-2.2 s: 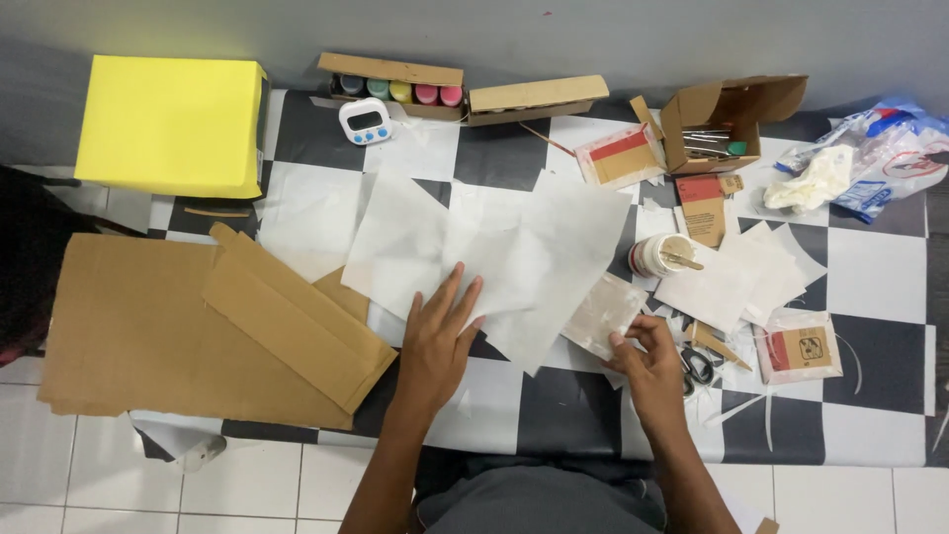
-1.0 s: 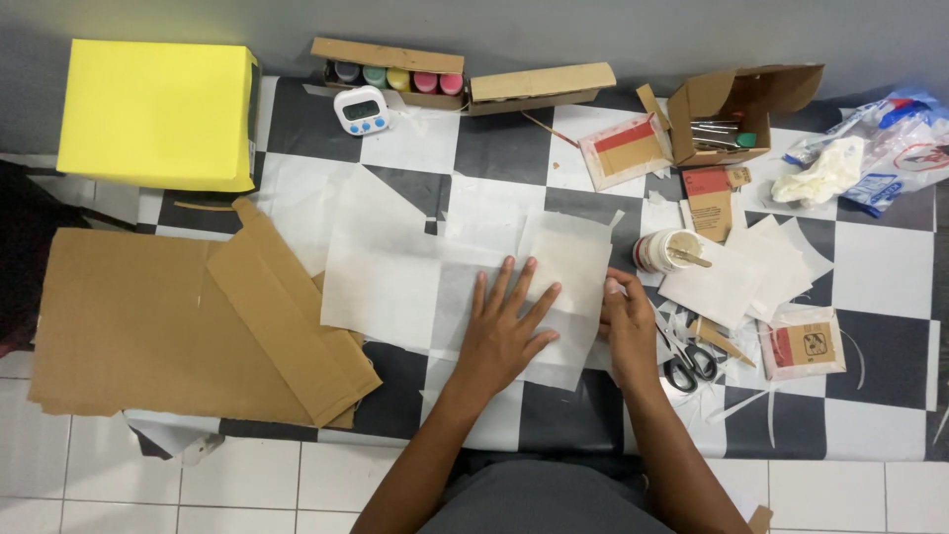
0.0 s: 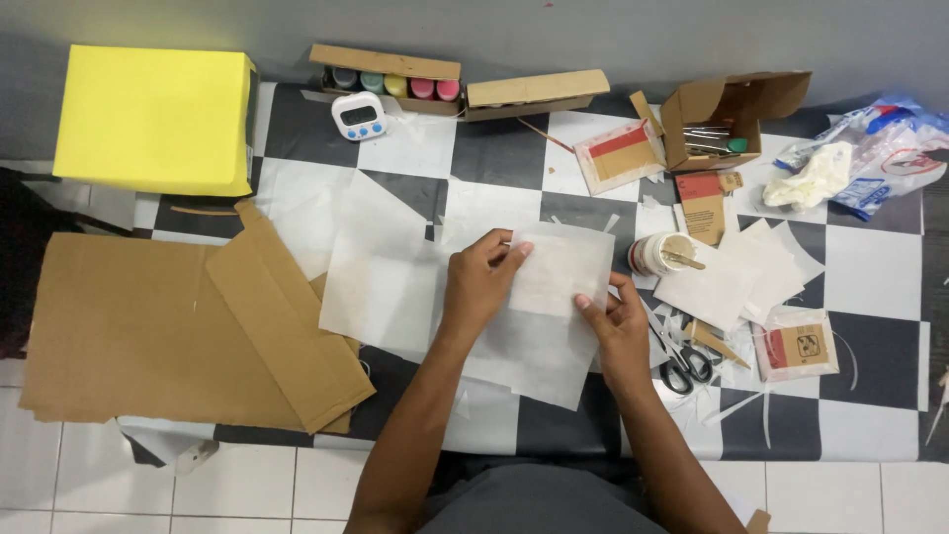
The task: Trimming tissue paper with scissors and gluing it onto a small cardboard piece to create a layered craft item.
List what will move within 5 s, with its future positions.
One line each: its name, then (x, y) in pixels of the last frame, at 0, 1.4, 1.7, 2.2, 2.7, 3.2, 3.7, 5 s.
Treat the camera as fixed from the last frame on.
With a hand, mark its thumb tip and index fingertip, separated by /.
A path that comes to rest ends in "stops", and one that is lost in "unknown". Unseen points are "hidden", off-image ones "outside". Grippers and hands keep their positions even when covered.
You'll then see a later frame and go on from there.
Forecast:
large translucent tissue paper sheet: (489, 309) (494, 312) (490, 312) (487, 311) (486, 312) (487, 311) (481, 312) (485, 281)
small cardboard piece with red MAG stripe: (555, 277) (547, 280) (547, 280) (546, 279) (544, 282) (546, 281) (540, 282) (540, 261)
right hand: (580, 298)/(594, 271) (589, 296)/(590, 279) (587, 297)/(589, 278) (587, 297)/(589, 280) (585, 300)/(586, 284) (586, 299)/(587, 287) (625, 322)/(624, 310) (568, 292)/(572, 273)

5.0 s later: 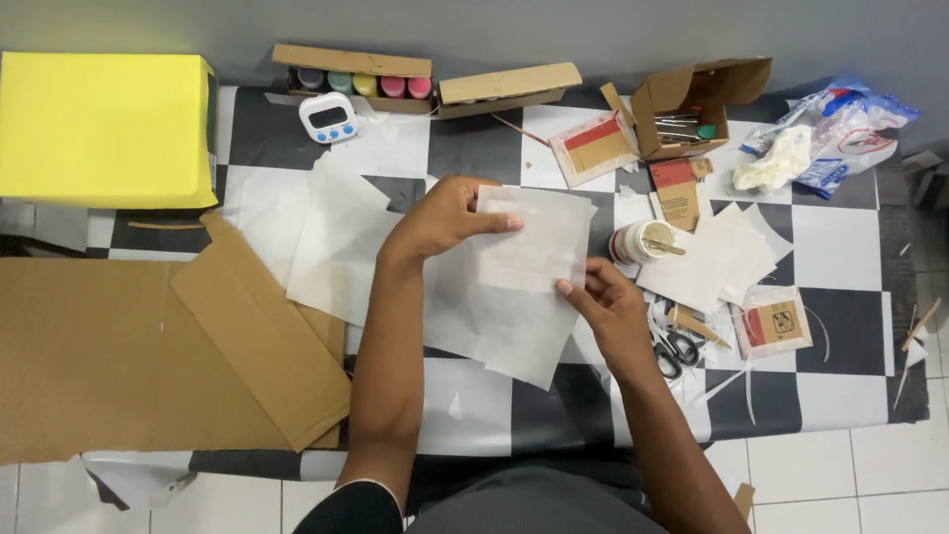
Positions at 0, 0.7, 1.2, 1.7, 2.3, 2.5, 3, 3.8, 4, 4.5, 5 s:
black-handled scissors: (667, 343) (667, 343) (667, 343) (667, 343) (657, 336) (654, 334) (666, 342) (622, 352) (619, 346) (616, 338) (617, 335)
left hand: (517, 226)/(509, 223) (509, 222)/(504, 216) (509, 220)/(501, 215) (507, 224)/(496, 221) (511, 221)/(497, 220) (516, 217)/(497, 225) (515, 217)/(502, 224) (519, 219)/(484, 227) (521, 220)/(499, 229) (518, 220)/(496, 227) (515, 215)/(492, 223)
right hand: (556, 284)/(559, 266) (559, 281)/(559, 268) (558, 277)/(557, 266) (564, 282)/(564, 273) (601, 306)/(609, 291) (667, 363)/(673, 340) (670, 383)/(671, 340) (629, 401)/(624, 351) (631, 389)/(617, 340) (633, 382)/(607, 328) (639, 365)/(609, 327)

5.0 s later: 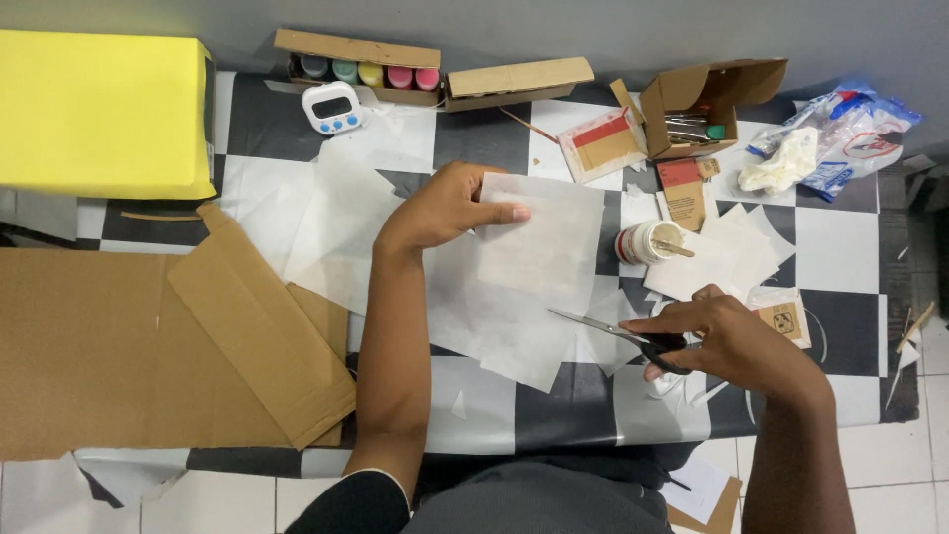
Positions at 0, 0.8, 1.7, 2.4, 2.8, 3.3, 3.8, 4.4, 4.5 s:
black-handled scissors: (627, 335) (616, 328) (605, 323) (600, 322) (586, 323) (582, 324) (580, 323) (569, 321) (568, 321)
left hand: (531, 214)/(507, 222) (531, 215)/(505, 223) (529, 213)/(503, 219) (532, 212)/(499, 219) (530, 219)/(516, 217) (532, 218)/(521, 216) (531, 219)/(519, 217) (535, 217)/(524, 215) (540, 217)/(530, 215)
right hand: (649, 365)/(619, 327) (639, 367)/(608, 324) (625, 363)/(599, 321) (619, 359)/(595, 318) (605, 365)/(589, 319) (596, 363)/(588, 331) (586, 364)/(587, 336) (575, 358)/(589, 341) (568, 358)/(581, 339)

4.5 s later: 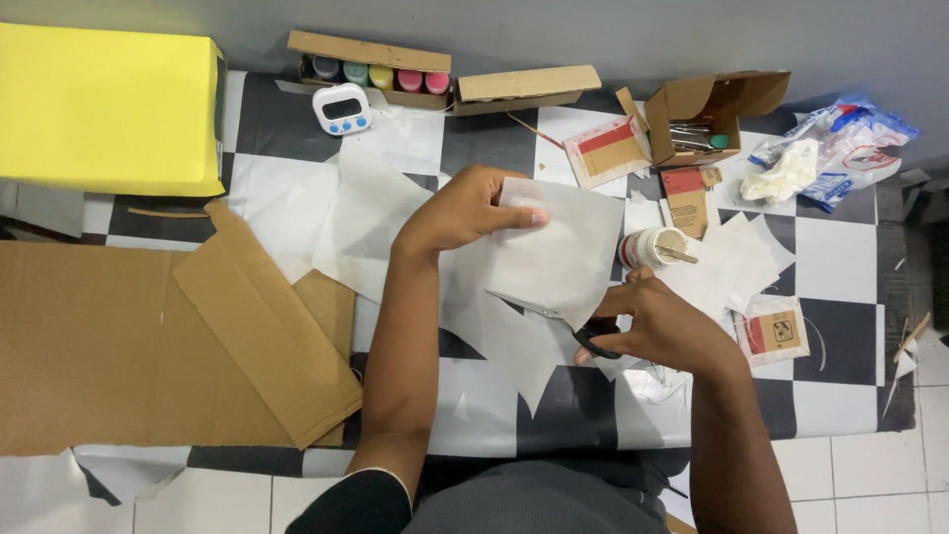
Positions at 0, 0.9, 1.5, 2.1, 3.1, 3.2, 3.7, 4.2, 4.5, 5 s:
large translucent tissue paper sheet: (477, 280) (492, 270) (514, 264) (512, 269) (508, 263) (509, 262) (518, 270) stops
small cardboard piece with red MAG stripe: (549, 254) (568, 233) (602, 233) (604, 229) (614, 192) (616, 195) (627, 210) (623, 224) (625, 224) (621, 207)
black-handled scissors: (572, 325) (670, 340) (615, 307) (611, 308) (640, 306) (645, 303) (619, 292) (617, 296) (617, 297) (595, 303)
left hand: (547, 221)/(537, 219) (562, 202)/(548, 209) (584, 208)/(584, 195) (587, 201)/(587, 184) (595, 164)/(584, 166) (597, 167)/(586, 169) (613, 187)/(604, 185) (601, 199)/(597, 188) (599, 199)/(598, 185) (610, 186)/(606, 179)
right hand: (572, 361)/(585, 343) (677, 384)/(658, 325) (634, 349)/(625, 306) (626, 347)/(619, 299) (643, 355)/(645, 296) (648, 349)/(652, 292) (623, 335)/(620, 283) (636, 333)/(623, 287) (632, 336)/(618, 288) (592, 349)/(597, 294)

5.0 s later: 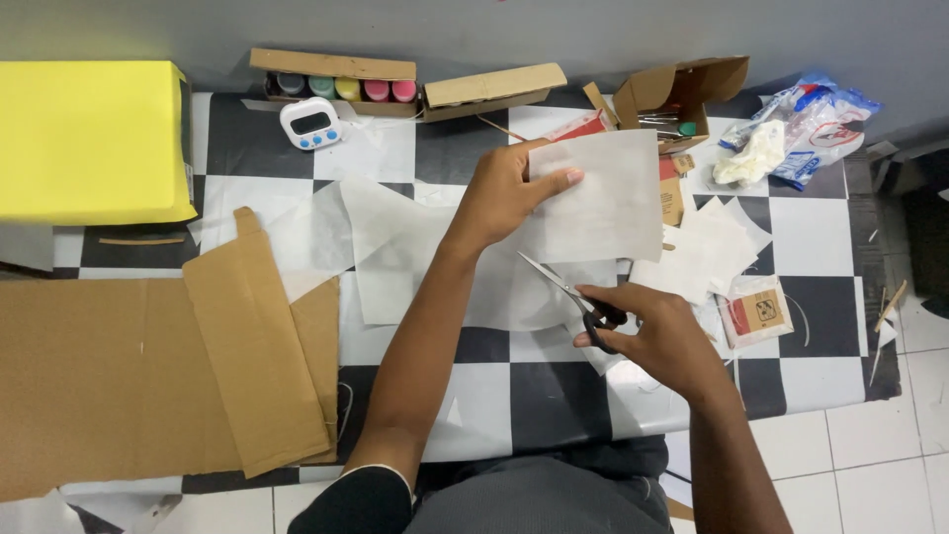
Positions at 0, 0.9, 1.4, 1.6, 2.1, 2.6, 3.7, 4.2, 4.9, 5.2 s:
large translucent tissue paper sheet: (492, 270) (495, 268) (492, 269) (493, 270) (493, 268) (494, 268) (479, 268) (479, 268) (463, 315) (471, 188)
square of tissue paper: hidden hidden hidden hidden hidden hidden (545, 174) (475, 208) (457, 244) (464, 263)
small cardboard piece with red MAG stripe: (592, 200) (596, 203) (595, 212) (596, 211) (596, 209) (597, 212) (545, 177) (476, 211) (458, 248) (470, 264)
black-handled scissors: (577, 297) (545, 298) (535, 300) (533, 299) (533, 300) (534, 300) (567, 320) (550, 320) (578, 316) (599, 312)
left hand: (579, 181)/(575, 173) (580, 176)/(574, 172) (581, 189)/(578, 175) (578, 189)/(575, 174) (576, 188)/(572, 176) (578, 190)/(574, 178) (524, 154)/(512, 156) (432, 198)/(425, 212) (408, 243)/(407, 258) (425, 264)/(419, 254)
right hand: (576, 343)/(578, 288) (525, 339)/(547, 291) (512, 338)/(531, 293) (509, 336)/(527, 293) (508, 334)/(526, 296) (508, 334)/(526, 294) (557, 353)/(577, 316) (553, 350)/(554, 309) (509, 291)/(503, 286) (619, 230)/(567, 177)

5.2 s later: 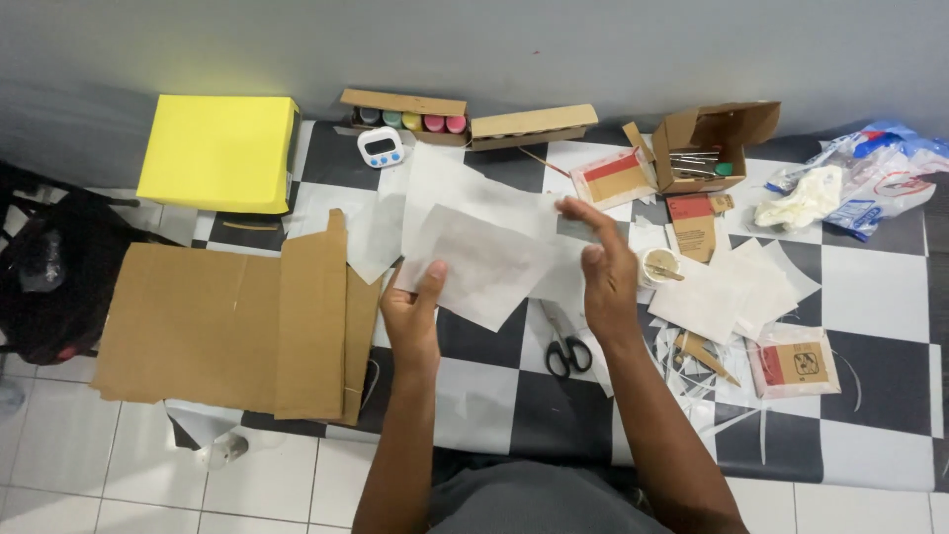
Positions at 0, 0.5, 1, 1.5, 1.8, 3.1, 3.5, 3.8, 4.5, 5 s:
large translucent tissue paper sheet: (497, 208) (509, 225) stops
square of tissue paper: (473, 266) (521, 303) (488, 317) (516, 332) (513, 331) (502, 331) stops
small cardboard piece with red MAG stripe: (477, 267) (530, 294) (490, 319) (516, 337) (512, 335) (505, 329) stops
left hand: (439, 261)/(437, 254) (489, 336)/(504, 280) (472, 309)/(473, 288) (471, 324)/(467, 285) (485, 356)/(494, 331) (474, 353)/(467, 325) (467, 352)/(474, 323) (470, 352)/(476, 323) (480, 358)/(477, 323) (483, 357)/(478, 322)
right hand: (590, 246)/(565, 201) (523, 320)/(527, 317) (553, 338)/(539, 330) (535, 339)/(557, 308) (529, 335)/(555, 303) (523, 324)/(537, 305) (519, 332)/(539, 316) (519, 330)/(539, 316) (522, 331)/(539, 317) (538, 343)/(541, 319)

